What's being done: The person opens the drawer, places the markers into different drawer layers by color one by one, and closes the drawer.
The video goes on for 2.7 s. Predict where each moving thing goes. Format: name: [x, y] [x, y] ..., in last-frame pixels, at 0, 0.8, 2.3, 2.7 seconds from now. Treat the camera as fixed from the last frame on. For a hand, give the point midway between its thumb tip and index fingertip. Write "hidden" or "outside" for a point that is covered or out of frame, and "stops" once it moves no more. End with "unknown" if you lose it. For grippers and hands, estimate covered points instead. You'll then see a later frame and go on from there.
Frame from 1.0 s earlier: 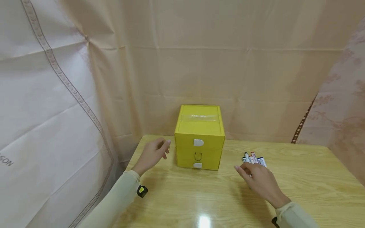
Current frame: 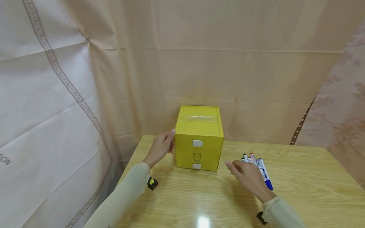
right hand: [228, 167] [219, 160] [201, 147] [199, 146]

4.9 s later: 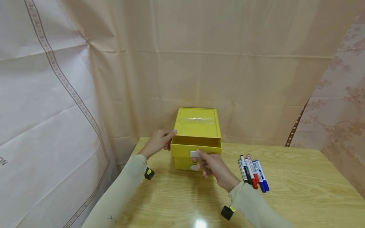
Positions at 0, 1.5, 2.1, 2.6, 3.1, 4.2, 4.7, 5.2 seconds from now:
right hand: [195, 156] [195, 166] [196, 169] [207, 182] [227, 179] [263, 177] [265, 181] unknown

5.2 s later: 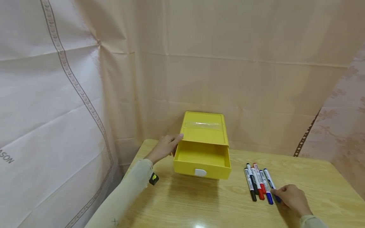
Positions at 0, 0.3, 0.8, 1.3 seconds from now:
blue-capped white marker: [271, 185] [272, 185] [274, 181] [272, 176]

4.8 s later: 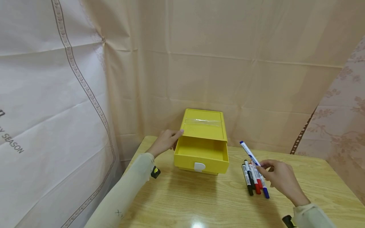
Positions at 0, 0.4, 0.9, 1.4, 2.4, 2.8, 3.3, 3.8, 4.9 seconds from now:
blue-capped white marker: [252, 156] [249, 153] [245, 150] [241, 147] [229, 144] [224, 143] [215, 142] [209, 143] [202, 157]
right hand: [257, 167] [254, 165] [251, 163] [247, 160] [237, 156] [232, 155] [224, 155] [219, 154] [215, 159]

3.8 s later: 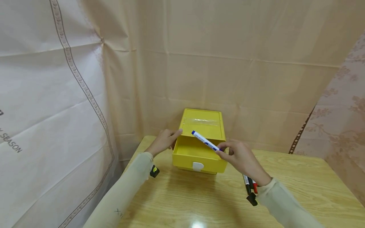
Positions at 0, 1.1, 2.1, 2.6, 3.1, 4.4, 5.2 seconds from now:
blue-capped white marker: [207, 142] [200, 156] hidden hidden hidden hidden hidden
right hand: [216, 153] [213, 158] [222, 151] [229, 152] [240, 156] [261, 175] [262, 183]

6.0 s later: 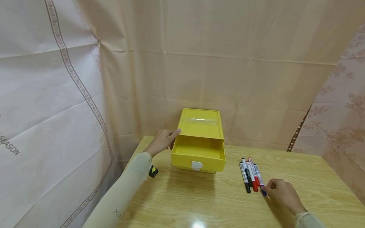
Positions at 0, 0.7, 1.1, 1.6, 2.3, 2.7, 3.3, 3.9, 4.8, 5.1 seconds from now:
blue-capped white marker: [260, 179] [261, 180] [263, 180] [264, 181] [265, 175] [264, 174] [263, 170] [261, 168] [257, 164] [254, 161]
right hand: [265, 189] [266, 194] [269, 195] [270, 195] [271, 191] [270, 188] [269, 185] [267, 182] [263, 178] [260, 175]

